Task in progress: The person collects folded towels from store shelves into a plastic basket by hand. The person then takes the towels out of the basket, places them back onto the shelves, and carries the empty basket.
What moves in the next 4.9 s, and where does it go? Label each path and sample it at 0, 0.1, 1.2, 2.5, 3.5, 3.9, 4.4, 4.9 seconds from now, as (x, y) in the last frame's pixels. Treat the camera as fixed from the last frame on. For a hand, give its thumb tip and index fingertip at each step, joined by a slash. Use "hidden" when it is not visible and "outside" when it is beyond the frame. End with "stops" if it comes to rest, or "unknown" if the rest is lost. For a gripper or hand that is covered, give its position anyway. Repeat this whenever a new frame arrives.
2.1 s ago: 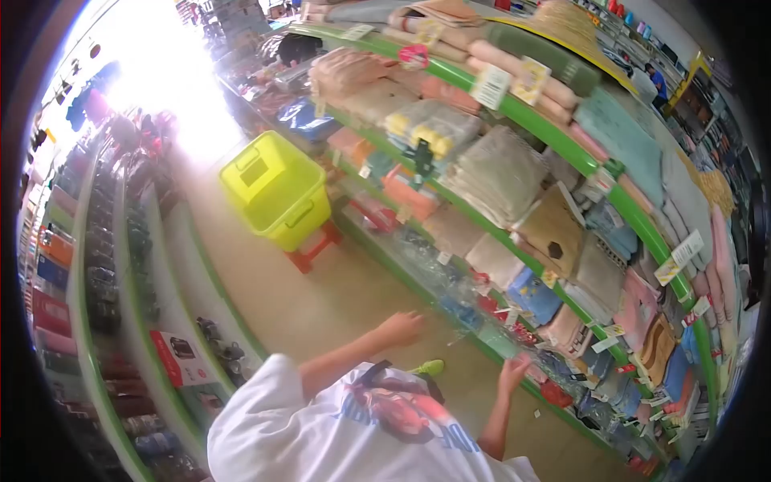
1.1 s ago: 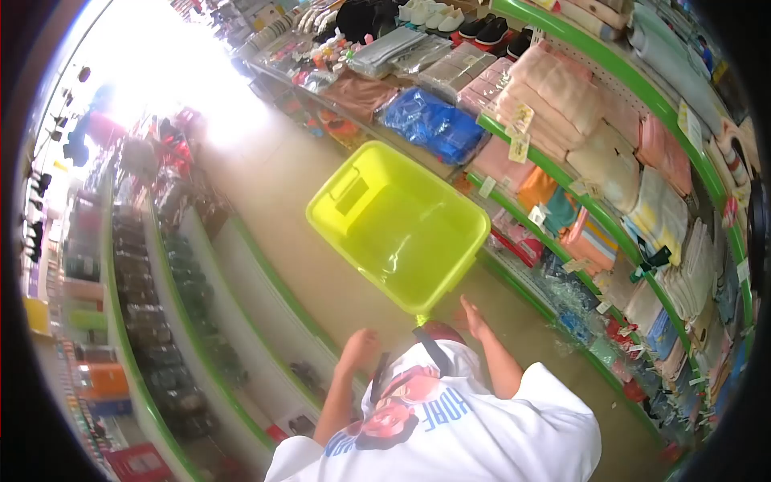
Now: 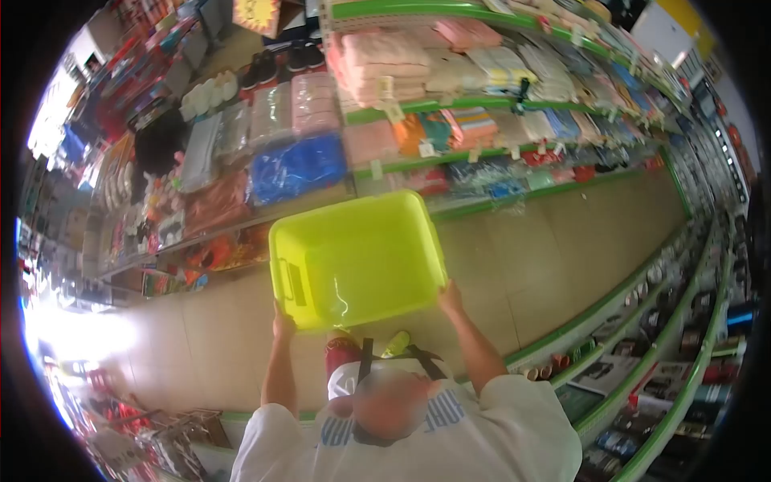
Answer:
lime green plastic basket: (357, 260) (360, 259) (489, 224) (525, 214) (534, 215) (557, 203) (554, 203) (548, 199)
left hand: (289, 319)/(277, 296) (292, 319)/(280, 296) (441, 273)/(425, 252) (492, 233)/(485, 225) (512, 216)/(500, 203) (589, 226)/(585, 211) (600, 242)/(599, 234) (597, 234)/(593, 228)
right hand: (440, 286)/(447, 281) (442, 289)/(449, 285) (494, 266)/(492, 267) (536, 257)/(531, 263) (586, 239)/(578, 247) (606, 228)/(606, 228) (622, 295)/(620, 296) (626, 283)/(624, 285)

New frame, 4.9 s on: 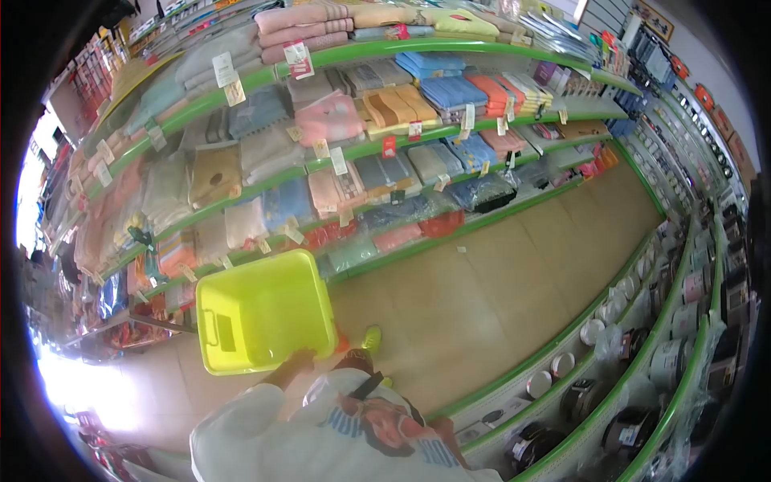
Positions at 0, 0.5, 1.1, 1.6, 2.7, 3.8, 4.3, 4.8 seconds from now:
folded pink towel stack: (329, 119) (329, 119) (329, 119) (327, 122) (372, 203) (257, 342) stops
left hand: (310, 366)/(314, 354) (323, 267)/(323, 269) (300, 156)/(295, 158) (306, 148)/(322, 160) (351, 199)/(338, 205) (240, 376)/(235, 377) (263, 368)/(256, 371) (303, 237)/(300, 235)
right hand: (435, 414)/(433, 416) (392, 232)/(391, 236) (349, 116)/(354, 130) (346, 114)/(347, 118) (389, 190)/(377, 191) (259, 337)/(261, 332) (275, 348)/(277, 342) (376, 211)/(376, 214)

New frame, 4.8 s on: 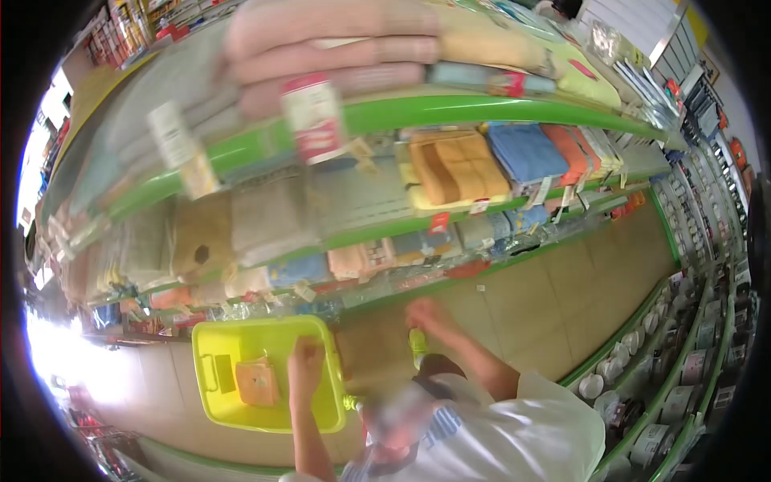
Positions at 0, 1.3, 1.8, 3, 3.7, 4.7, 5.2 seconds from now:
folded tan towel stack with brown stripe: (455, 169) (451, 226) (372, 374) (298, 382) stops
folded blue towel stack: (526, 153) (526, 153) (526, 153) (526, 153) (526, 153) (532, 170) (530, 172)
left hand: (321, 349)/(317, 343) (441, 243)/(403, 218) (354, 398)/(328, 388) (289, 394)/(282, 392) (357, 407)/(333, 398) (509, 139)/(503, 151) (507, 144)/(499, 151)
right hand: (412, 311)/(410, 311) (482, 216)/(466, 212) (394, 356)/(378, 344) (308, 382)/(313, 383) (410, 358)/(411, 351) (567, 174)/(555, 177) (568, 160)/(548, 168)

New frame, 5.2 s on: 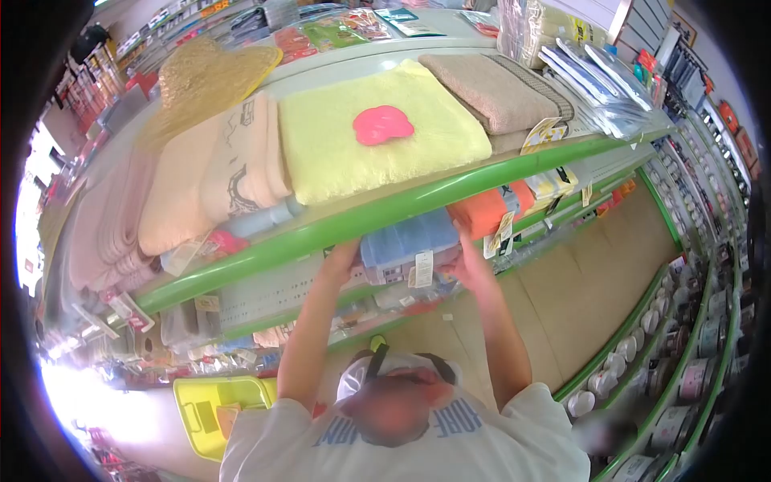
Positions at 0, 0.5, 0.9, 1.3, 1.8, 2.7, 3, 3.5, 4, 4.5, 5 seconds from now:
folded blue towel stack: (410, 245) (402, 258) (412, 311) (354, 407) (259, 446) (254, 398) stops
left hand: (365, 222)/(371, 224) (371, 266)/(356, 264) (387, 346)/(368, 327) (332, 433)/(324, 418) (236, 462)/(232, 449) (239, 398)/(244, 393) (237, 399)/(246, 392) (243, 407)/(234, 400) (310, 440)/(311, 436) (451, 262)/(437, 251) (467, 190)/(467, 194)
right hand: (459, 222)/(439, 231) (454, 249)/(434, 254) (442, 302)/(426, 292) (369, 396)/(364, 384) (266, 440)/(268, 431) (255, 428)/(256, 415) (258, 432)/(259, 425) (290, 448)/(294, 445) (364, 439)/(366, 434) (483, 372)/(480, 370) (498, 311)/(495, 310)

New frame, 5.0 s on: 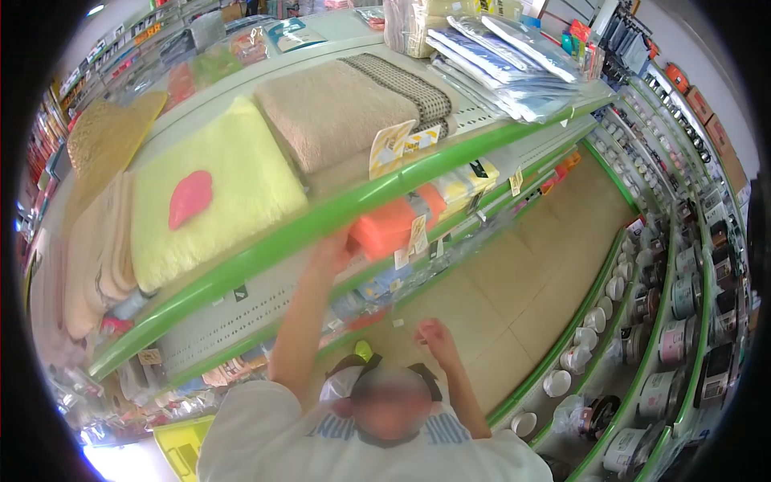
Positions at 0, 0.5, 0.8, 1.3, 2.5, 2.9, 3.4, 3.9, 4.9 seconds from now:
folded orange towel stack with gray stripe: (395, 223) (378, 239) (360, 263) (364, 272) outside outside (243, 466) (234, 468) (233, 465)
left hand: (356, 212)/(361, 214) (335, 225)/(343, 223) (327, 260)/(330, 257) (346, 285)/(327, 270) outside outside (238, 473)/(246, 474) (234, 472)/(244, 478) outside/(284, 481)
right hand: (422, 328)/(419, 327) (431, 261)/(417, 264) (413, 247)/(392, 250) (399, 268)/(388, 259) outside/(301, 479) (229, 475)/(232, 467) (236, 461)/(231, 449) (241, 469)/(229, 453) (314, 469)/(317, 462)

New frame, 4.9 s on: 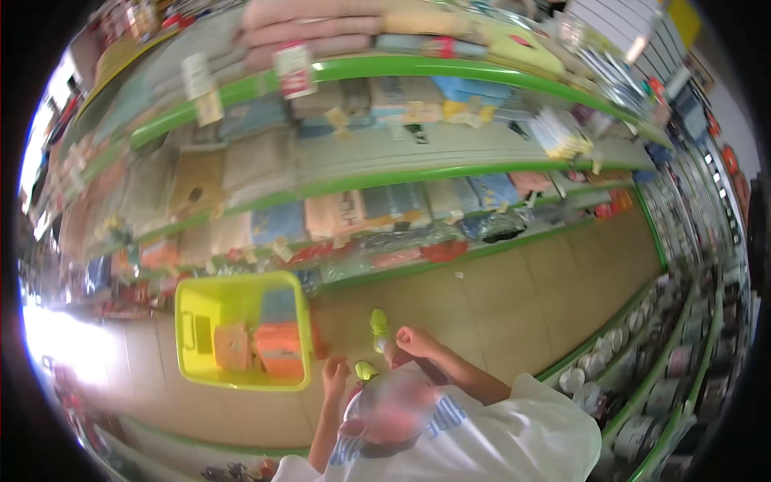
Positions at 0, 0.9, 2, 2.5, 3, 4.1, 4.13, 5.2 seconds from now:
folded white and yellow towel stack: (559, 134) (559, 134) (554, 151) (574, 164) (569, 235) (358, 374) (346, 373) (231, 348)
left hand: (342, 361)/(345, 360) (567, 142)/(546, 141) (547, 130)/(536, 133) (580, 158)/(553, 142) (586, 235)/(562, 232) (352, 398)/(332, 399) (339, 396)/(321, 398) (233, 352)/(225, 352)
right hand: (398, 342)/(401, 336) (568, 269)/(566, 268) (589, 157)/(580, 157) (589, 167)/(578, 163) (582, 224)/(563, 221) (362, 351)/(354, 347) (348, 349)/(342, 345) (224, 337)/(226, 333)

